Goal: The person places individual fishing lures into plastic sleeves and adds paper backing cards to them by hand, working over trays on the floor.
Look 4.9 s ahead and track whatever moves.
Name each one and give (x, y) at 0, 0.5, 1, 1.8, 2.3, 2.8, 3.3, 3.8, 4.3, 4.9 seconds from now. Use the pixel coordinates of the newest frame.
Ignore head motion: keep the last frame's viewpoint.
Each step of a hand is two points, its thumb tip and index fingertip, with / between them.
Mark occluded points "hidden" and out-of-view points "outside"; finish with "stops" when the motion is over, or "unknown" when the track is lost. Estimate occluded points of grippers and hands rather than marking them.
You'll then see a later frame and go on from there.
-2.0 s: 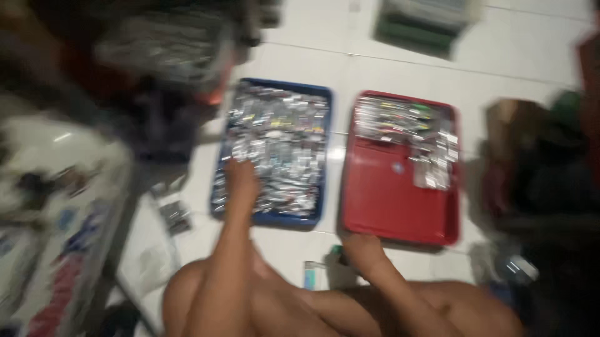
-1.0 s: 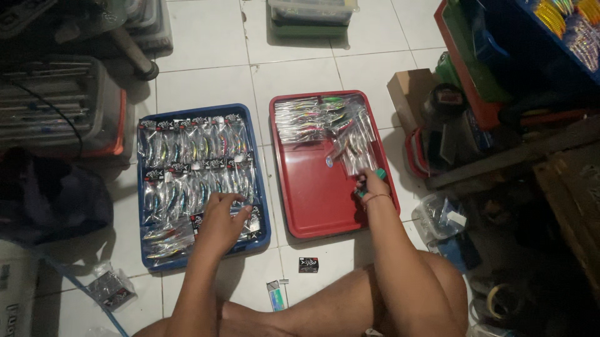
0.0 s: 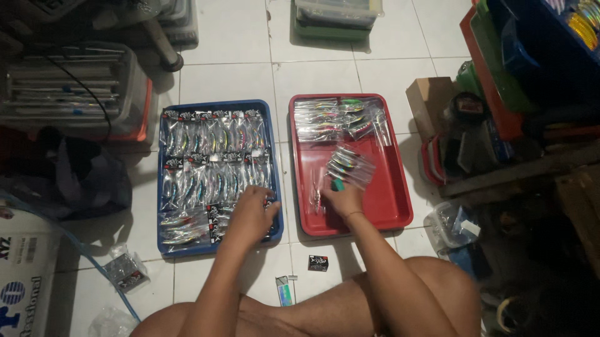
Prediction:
green stapler: (337, 185) (336, 186) (372, 182) (364, 192) (360, 194) (361, 192) (361, 193) (373, 176) (355, 180) (352, 182)
pink lure in clear sleeve: (318, 194) (303, 206) (318, 204) (317, 212) (320, 217) (321, 216) (320, 218) stops
black paper header card: hidden (324, 188) (340, 177) (332, 191) (329, 193) (331, 192) (331, 193) (328, 190) (329, 190) (329, 196)
left hand: (279, 204)/(272, 195) (304, 183)/(304, 182) (327, 201)/(323, 194) (334, 204)/(333, 201) (325, 199)/(325, 195) (325, 200)/(325, 198) (326, 200)/(327, 196) (316, 194)/(316, 189) (319, 196)/(319, 193) (327, 199)/(327, 196)
right hand: (322, 189)/(329, 195) (321, 202)/(324, 187) (345, 183)/(350, 171) (339, 191)/(342, 181) (331, 193)/(333, 185) (335, 193)/(336, 185) (335, 194)/(337, 185) (388, 165)/(362, 161) (345, 198)/(343, 174) (337, 194)/(341, 176)

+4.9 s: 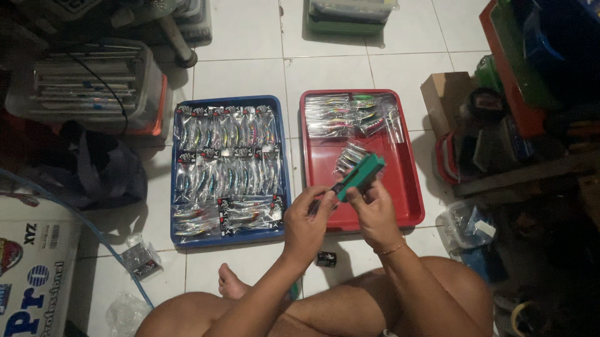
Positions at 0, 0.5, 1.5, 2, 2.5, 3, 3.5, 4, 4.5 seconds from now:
green stapler: (359, 178) (354, 195) (341, 208) (390, 171) (400, 170) (390, 161) (353, 181) (346, 182) (340, 190)
pink lure in clear sleeve: (322, 212) (277, 178) (190, 132) (182, 132) stops
black paper header card: (335, 191) (274, 149) (182, 109) stops
yellow-green lure in clear sleeve: hidden hidden hidden hidden (370, 160) (364, 171) (306, 197) (302, 204) (302, 212)
black paper header card: hidden hidden hidden hidden hidden (375, 160) (333, 176) (317, 177) (312, 189)
left hand: (334, 194)/(334, 191) (268, 160)/(268, 154) (188, 126)/(184, 119) (208, 132)/(200, 122) (281, 169)/(277, 156) (284, 185)/(283, 173) (308, 196)/(313, 188) (310, 198)/(309, 190) (312, 200)/(313, 196)
right hand: (344, 190)/(348, 172) (340, 202)/(336, 197) (334, 220)/(330, 215) (373, 172)/(382, 176) (378, 168)/(387, 168) (372, 169)/(384, 159) (322, 186)/(324, 171) (319, 185)/(321, 176) (315, 195)/(312, 192)

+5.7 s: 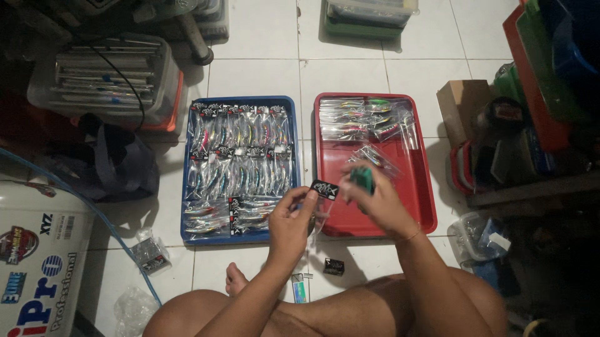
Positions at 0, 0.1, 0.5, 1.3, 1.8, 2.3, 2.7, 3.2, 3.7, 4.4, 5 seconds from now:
green stapler: (362, 180) (362, 185) (360, 162) (345, 176) (344, 175) (348, 170) (329, 183) (321, 189) (293, 189) (288, 195) (302, 201)
yellow-green lure in clear sleeve: (315, 215) (313, 215) (312, 213) (313, 215) (312, 214) (304, 205) (318, 215) (319, 227) (291, 215) (289, 220) (302, 227)
black paper header card: (324, 190) (322, 188) (321, 186) (323, 191) (323, 188) (315, 180) (336, 200) (341, 211) (306, 196) (303, 208) (320, 222)
strip of staples: (308, 275) (308, 275) (308, 275) (308, 275) (308, 275) (308, 275) (308, 275) (308, 275) (308, 275) (326, 246) (356, 196)
left hand: (317, 194)/(316, 191) (314, 192)/(314, 189) (311, 193)/(311, 189) (326, 199)/(325, 195) (318, 196)/(318, 192) (307, 186)/(306, 183) (323, 201)/(325, 194) (325, 210)/(324, 202) (286, 191)/(287, 190) (287, 206)/(287, 203) (299, 214)/(301, 211)
right hand: (344, 183)/(339, 168) (359, 169)/(342, 159) (367, 165)/(350, 151) (332, 191)/(335, 173) (339, 188)/(336, 169) (345, 179)/(344, 162) (336, 194)/(337, 182) (345, 191)/(342, 191) (339, 189)/(333, 174) (308, 271)/(308, 270) (363, 201)/(354, 187)

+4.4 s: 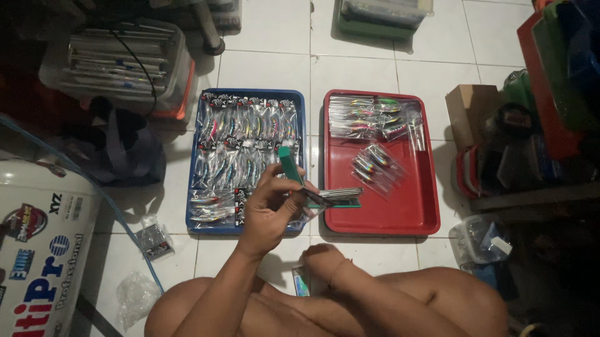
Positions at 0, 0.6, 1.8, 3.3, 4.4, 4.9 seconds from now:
green stapler: (305, 185) (317, 192) (332, 178) (370, 158) (352, 173) (357, 169)
yellow-green lure in clear sleeve: (305, 210) (317, 218) (322, 209) stops
black paper header card: (319, 199) (334, 214) (339, 202) (328, 183) (331, 186) (330, 181)
strip of staples: (340, 232) (373, 189) hidden hidden hidden hidden
left hand: (303, 196)/(304, 193) (314, 205)/(316, 202) (322, 201)/(322, 196) (317, 189)/(318, 187) (324, 191)/(327, 190) (325, 189)/(325, 187)
right hand: (311, 266)/(311, 265) (377, 195)/(369, 182) (351, 191)/(345, 175) (379, 164)/(356, 148) (342, 190)/(342, 174) (347, 184)/(348, 170)

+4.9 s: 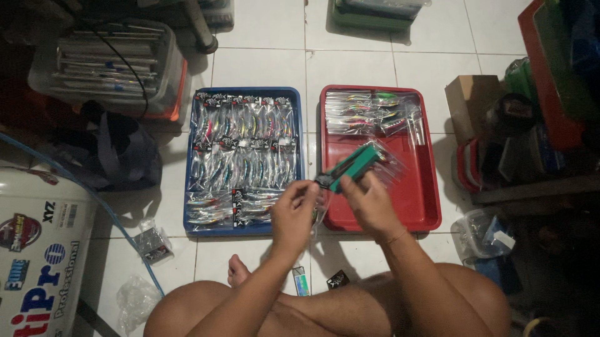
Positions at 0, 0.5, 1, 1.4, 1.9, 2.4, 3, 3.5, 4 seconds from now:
green stapler: (352, 168) (354, 178) (364, 171) (360, 185) (383, 179) (395, 182) (428, 178) (331, 240) (321, 258)
yellow-green lure in clear sleeve: (318, 211) (320, 217) (325, 202) (221, 131) (218, 122) (222, 126) stops
black paper header card: (324, 181) (321, 181) (331, 174) (223, 111) (216, 102) (223, 103) stops
fishing lure in clear sleeve: hidden hidden hidden hidden hidden (379, 158) (401, 179) (298, 207) (289, 201)
bunch of sleeved lures: (381, 162) (381, 162) (381, 162) (381, 162) (381, 162) (366, 167) (374, 163) stops
left hand: (319, 189)/(320, 187) (312, 188)/(314, 186) (325, 200)/(320, 192) (233, 135)/(220, 125) (223, 118)/(222, 113) (255, 122)/(249, 113) (335, 222)/(331, 205) (300, 190)/(302, 191) (291, 186)/(293, 181)
right hand: (343, 183)/(343, 169) (325, 180)/(335, 186) (341, 169)/(346, 169) (348, 194)/(353, 183) (374, 189)/(374, 175) (374, 192)/(392, 185) (411, 189)/(416, 183) (340, 247)/(333, 237) (330, 253)/(323, 249)

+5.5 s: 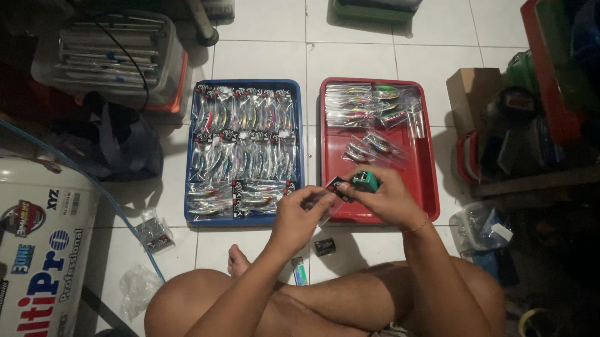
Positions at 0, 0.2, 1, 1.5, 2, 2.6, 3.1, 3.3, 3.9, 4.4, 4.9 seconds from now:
green stapler: (366, 181) (365, 181) (367, 182) (367, 177) (365, 173) (364, 158) (350, 168) (349, 169) (374, 170) (355, 177) (323, 227)
fishing lure in clear sleeve: (322, 208) (322, 208) (319, 209) (320, 212) (319, 209) (318, 207) (314, 206) (313, 206) (319, 205) (315, 216) (244, 137)
black paper header card: (339, 188) (339, 190) (331, 182) (332, 182) (330, 182) (329, 180) (327, 180) (327, 181) (326, 177) (323, 184) (246, 116)
left hand: (338, 198)/(335, 196) (337, 200)/(336, 199) (329, 190)/(329, 188) (325, 189)/(323, 184) (321, 187)/(319, 185) (317, 186)/(317, 184) (322, 185)/(321, 184) (323, 185)/(323, 186) (318, 183)/(317, 182) (321, 179)/(319, 176) (254, 136)/(244, 132)
right hand: (342, 192)/(342, 180) (342, 191)/(341, 184) (343, 189)/(343, 181) (344, 183)/(346, 178) (384, 152)/(357, 155) (375, 151)/(353, 150) (338, 182)/(339, 165) (335, 182)/(337, 163) (348, 167)/(351, 158) (327, 180)/(333, 176) (334, 230)/(325, 219)

